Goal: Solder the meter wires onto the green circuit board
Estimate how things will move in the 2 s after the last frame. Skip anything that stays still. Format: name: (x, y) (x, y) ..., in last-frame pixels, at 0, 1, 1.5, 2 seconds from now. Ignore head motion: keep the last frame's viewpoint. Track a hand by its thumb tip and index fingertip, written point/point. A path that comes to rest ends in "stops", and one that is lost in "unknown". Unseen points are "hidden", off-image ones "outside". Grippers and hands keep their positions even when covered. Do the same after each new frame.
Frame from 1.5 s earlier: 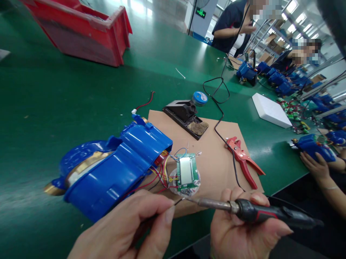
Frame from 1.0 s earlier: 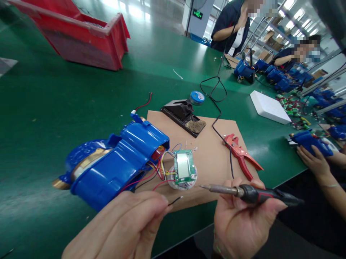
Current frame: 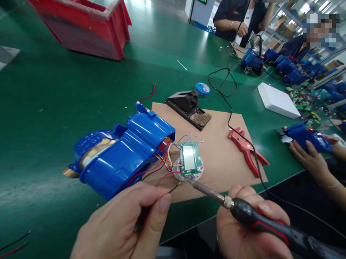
left hand: (157, 206)/(158, 204) (165, 202)/(170, 208) (182, 218)/(177, 213) (166, 202)/(169, 201)
right hand: (296, 246)/(264, 211) (283, 246)/(262, 213) (290, 247)/(262, 213) (298, 231)/(268, 206)

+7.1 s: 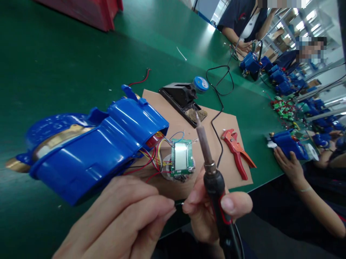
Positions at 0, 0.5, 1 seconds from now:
right hand: (185, 217)/(223, 226) (178, 218)/(207, 211) (183, 214)/(202, 210)

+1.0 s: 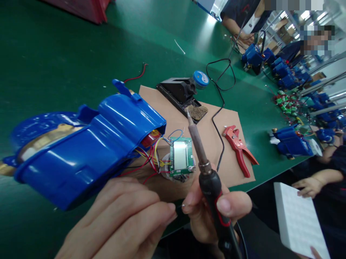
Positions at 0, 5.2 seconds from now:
black and red soldering iron: (211, 187) (246, 173)
thin black meter wire: (178, 207) (164, 179)
left hand: (179, 232)/(171, 227) (144, 192)/(159, 182)
right hand: (183, 215)/(203, 212) (283, 175)/(244, 166)

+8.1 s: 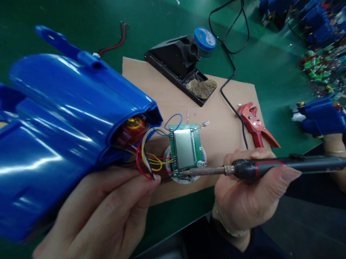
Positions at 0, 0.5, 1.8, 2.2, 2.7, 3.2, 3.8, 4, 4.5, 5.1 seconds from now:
black and red soldering iron: (250, 169) (249, 169) (249, 170) (249, 170) (250, 171) (253, 177) stops
left hand: (148, 185)/(155, 175) (189, 223)/(176, 210) (146, 193)/(154, 179) (150, 191)/(156, 177) (183, 224)/(173, 213) (143, 193)/(151, 173) (182, 195)/(179, 183) (187, 198)/(182, 189) (186, 216)/(177, 208) (186, 220)/(183, 216)
right hand: (291, 172)/(250, 160) (292, 174)/(250, 160) (287, 172)/(255, 161) (290, 174)/(257, 161) (289, 173)/(258, 161) (314, 191)/(255, 164) (314, 194)/(257, 166) (309, 185)/(257, 164) (312, 190)/(256, 165) (303, 186)/(259, 164)

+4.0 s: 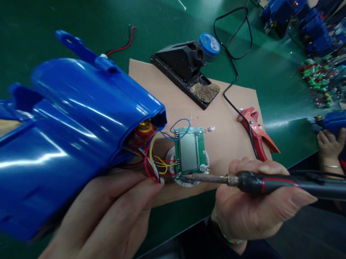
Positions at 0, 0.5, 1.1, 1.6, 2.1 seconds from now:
left hand: (186, 200)/(183, 191) (186, 219)/(177, 211) (185, 223)/(183, 218) (140, 201)/(151, 182) (157, 202)/(162, 188)
right hand: (310, 192)/(259, 169) (314, 197)/(258, 170) (305, 192)/(261, 169) (303, 188)/(262, 168) (305, 188)/(261, 169)

